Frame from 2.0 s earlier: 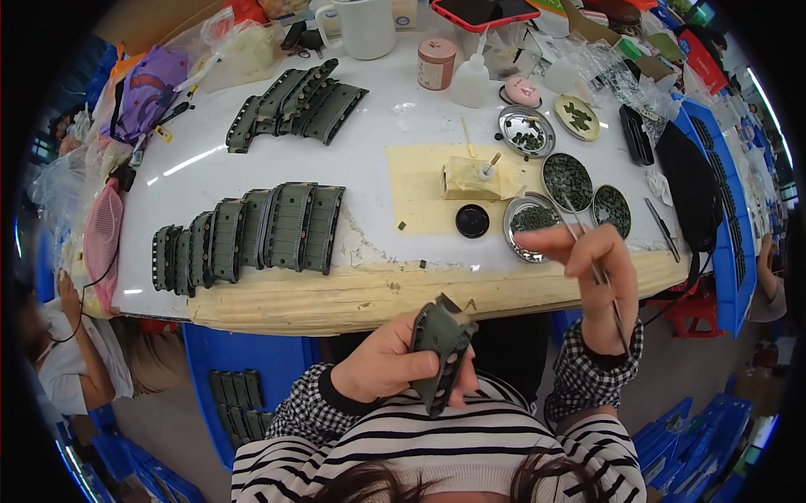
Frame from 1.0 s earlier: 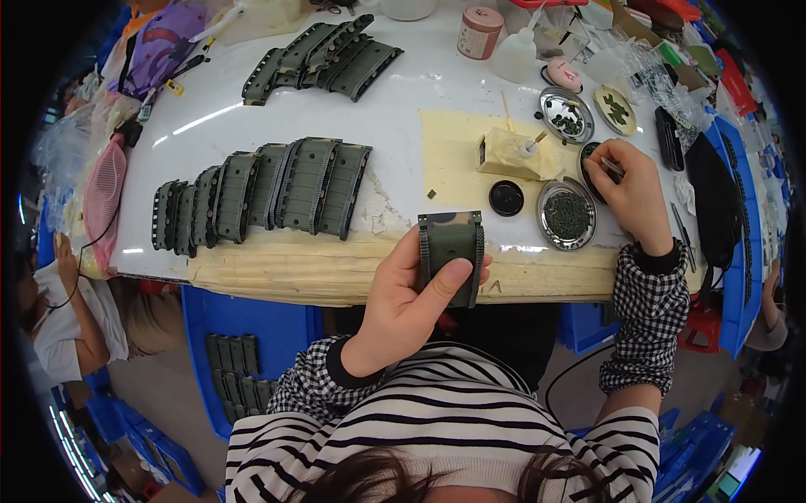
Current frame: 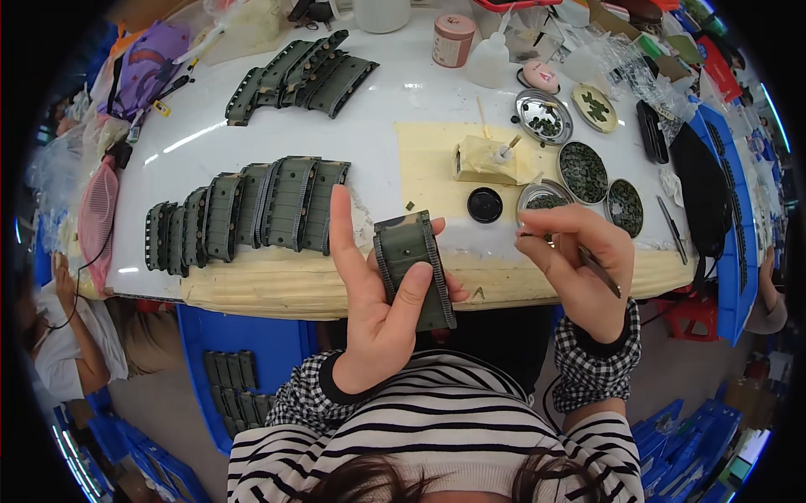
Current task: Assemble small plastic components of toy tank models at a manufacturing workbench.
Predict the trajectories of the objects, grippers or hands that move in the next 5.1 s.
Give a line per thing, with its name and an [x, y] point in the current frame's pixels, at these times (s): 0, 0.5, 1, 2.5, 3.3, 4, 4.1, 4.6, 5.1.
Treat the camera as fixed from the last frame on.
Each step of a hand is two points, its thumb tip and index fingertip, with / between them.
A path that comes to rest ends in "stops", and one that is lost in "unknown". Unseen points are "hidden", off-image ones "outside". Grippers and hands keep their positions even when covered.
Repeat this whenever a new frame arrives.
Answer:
green camouflage tank chassis: [413, 270] [432, 268] [433, 277] [435, 278] [439, 283] [392, 268] [391, 268] [394, 274] [397, 274]
metal tweezers: [589, 262] [535, 306] [532, 311] [521, 324] [543, 320] [661, 233] [655, 230] [651, 215] [647, 217]
left hand: [422, 266]/[395, 201] [445, 263]/[458, 264] [439, 262]/[458, 275] [437, 286]/[367, 205] [441, 294]/[361, 205] [402, 263]/[363, 194] [399, 264]/[363, 195] [403, 271]/[370, 202] [404, 270]/[368, 197]
right hand: [531, 245]/[525, 223] [472, 278]/[470, 262] [462, 287]/[464, 263] [483, 267]/[476, 237] [483, 260]/[481, 246] [638, 216]/[640, 211] [632, 223]/[634, 216] [630, 205]/[632, 201] [628, 209]/[631, 202]

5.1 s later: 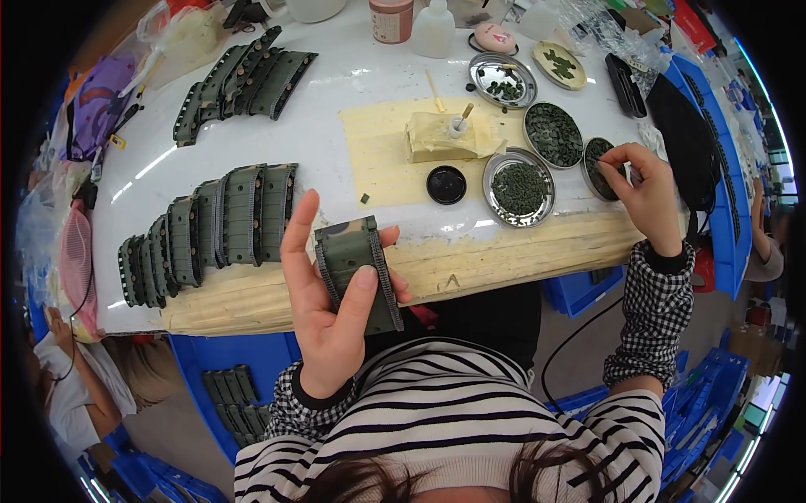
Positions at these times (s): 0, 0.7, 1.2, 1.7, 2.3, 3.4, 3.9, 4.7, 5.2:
green camouflage tank chassis: [358, 275] [390, 266] [380, 261] [401, 269] [414, 277] [398, 271] [397, 280] [379, 286] [390, 299]
metal tweezers: [630, 175] [523, 274] [490, 315] [511, 305] [481, 331] [531, 297] [513, 311] [607, 188] [542, 236]
glue needle with wooden handle: [466, 113] [466, 113] [466, 113] [466, 113] [466, 113] [466, 113] [466, 113] [511, 118] [436, 214]
left hand: [363, 271]/[315, 198] [393, 255]/[416, 252] [388, 251]/[406, 252] [398, 273]/[349, 199] [423, 290]/[386, 206] [401, 281]/[384, 202] [400, 287]/[379, 208] [349, 235]/[399, 209] [362, 245]/[419, 230]
right hand: [607, 168]/[611, 161] [435, 252]/[427, 223] [424, 260]/[412, 236] [442, 248]/[447, 231] [449, 273]/[432, 245] [456, 253]/[451, 224] [442, 262]/[435, 241] [532, 115]/[535, 101] [461, 203]/[444, 191]

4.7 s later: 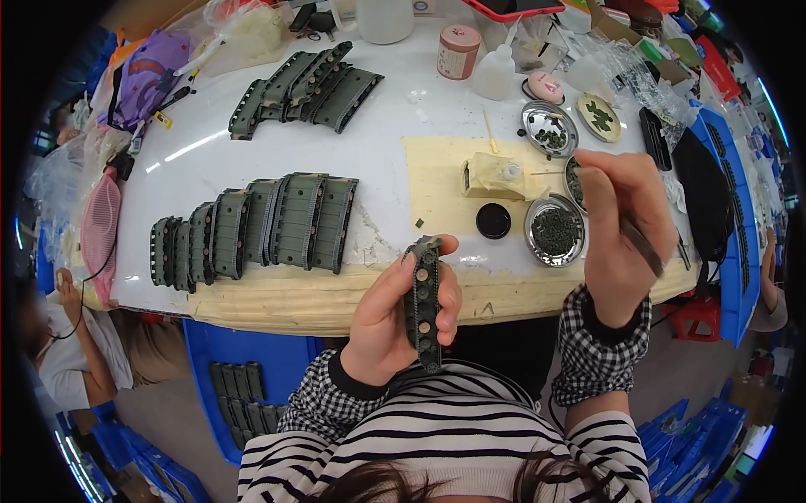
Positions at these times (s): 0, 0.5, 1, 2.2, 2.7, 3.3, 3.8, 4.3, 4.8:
green camouflage tank chassis: [424, 304] [434, 316] [436, 317] [432, 296] [433, 294] [426, 273] [320, 263] [168, 247] hidden
metal tweezers: [633, 239] [579, 275] [581, 273] [566, 280] [588, 264] [562, 208] [622, 303] [609, 293] [612, 300]
glue needle with wooden handle: [564, 172] [498, 248] [499, 247] [489, 255] [509, 239] [526, 166] stops
left hand: [403, 253]/[451, 236] [416, 265]/[467, 258] [417, 266]/[468, 261] [460, 308]/[429, 233] [459, 307]/[428, 232] [387, 271]/[437, 236] [360, 278]/[307, 228] [176, 242]/[155, 238] [175, 198]/[161, 187]
right hand: [580, 171]/[584, 159] [518, 240]/[503, 228] [524, 235]/[508, 223] [499, 246]/[490, 238] [533, 221]/[517, 213] [536, 170]/[536, 147] [585, 252]/[581, 238] [570, 252]/[568, 241] [576, 258]/[574, 248]

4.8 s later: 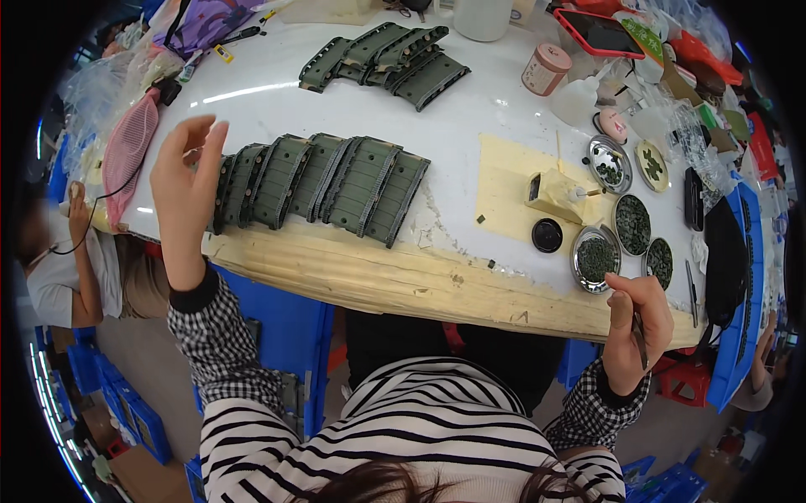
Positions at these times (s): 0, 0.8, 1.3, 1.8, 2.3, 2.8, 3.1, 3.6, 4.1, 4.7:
green camouflage tank chassis: [324, 64] [254, 82] [500, 295] [471, 276] [473, 284] [464, 268] [480, 272] [482, 265] [488, 277] [483, 265]
metal tweezers: [637, 332] [635, 355] [646, 338] [601, 303] [592, 303] [587, 301] [587, 311] [584, 310] [576, 305] [573, 303]
left hand: [225, 130]/[212, 116] [250, 109]/[262, 55] [496, 338]/[513, 268] [472, 291]/[477, 249] [486, 297]/[479, 246] [495, 298]/[505, 282] [515, 295]/[527, 284] [509, 293]/[524, 280] stops
right hand: [613, 287]/[614, 277] [685, 384]/[610, 327] [630, 326]/[618, 328] [563, 319]/[589, 299] [562, 313]/[579, 295] [559, 306]/[572, 295] [544, 313]/[566, 303] [539, 314]/[562, 305] [540, 310]/[561, 301] [543, 308]/[560, 298]

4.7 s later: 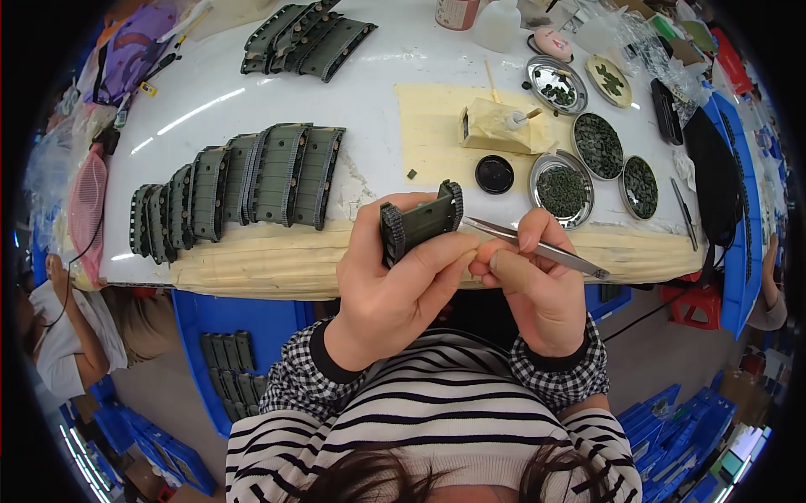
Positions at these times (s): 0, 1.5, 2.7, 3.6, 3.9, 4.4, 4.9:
green camouflage tank chassis: [421, 225] [425, 236] [379, 240] [390, 245] [385, 239] [404, 237] [405, 235]
metal tweezers: [538, 248] [551, 257] hidden hidden hidden [615, 210] [608, 186]
left hand: [454, 251]/[468, 231] [450, 245]/[467, 227] [410, 264]/[414, 250] [411, 267]/[415, 256] [391, 242]/[389, 191] [407, 238]/[403, 183] [408, 236]/[402, 179]
right hand: [501, 260]/[522, 244] [500, 264]/[522, 255] [717, 483]/outside unknown

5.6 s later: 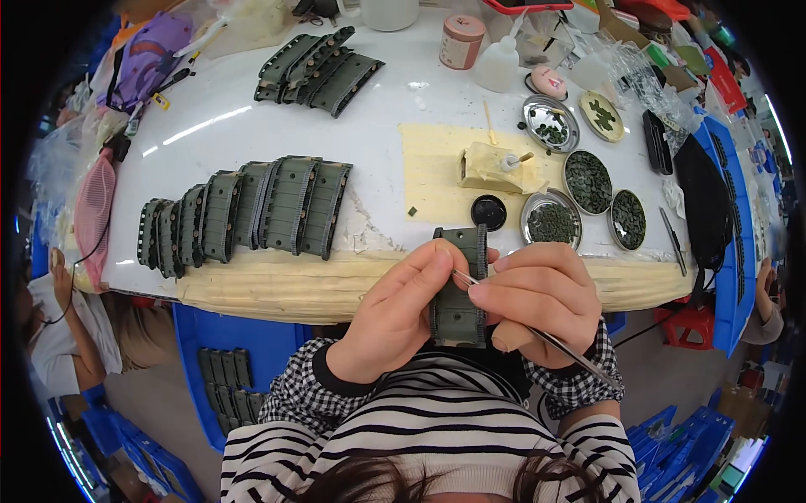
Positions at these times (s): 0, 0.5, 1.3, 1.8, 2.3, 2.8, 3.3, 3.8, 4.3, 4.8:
green camouflage tank chassis: [458, 287] [449, 287] [448, 287] [445, 286] [392, 278] [377, 273] [388, 260] [393, 260] stops
metal tweezers: [539, 332] [548, 276] [547, 278] [546, 281] [561, 238] [553, 237] [578, 312] [545, 308] stops
tiny green plastic part: hidden [451, 279] [448, 282] [448, 286] [492, 214] [489, 211] [495, 264] [454, 268] stops
left hand: [436, 251]/[465, 280] [428, 255]/[449, 291] [432, 257]/[450, 295] [433, 263]/[451, 289] [378, 279]/[393, 214] [342, 265]/[362, 215] [385, 256]/[383, 213] unknown
right hand: [480, 328]/[478, 287] [515, 277]/[484, 270] [511, 280]/[479, 273] [512, 281]/[478, 276] [530, 222]/[515, 215] [517, 221]/[507, 213] [539, 295]/[517, 272] [502, 306]/[484, 282] [495, 305]/[478, 278] [496, 302]/[479, 278]

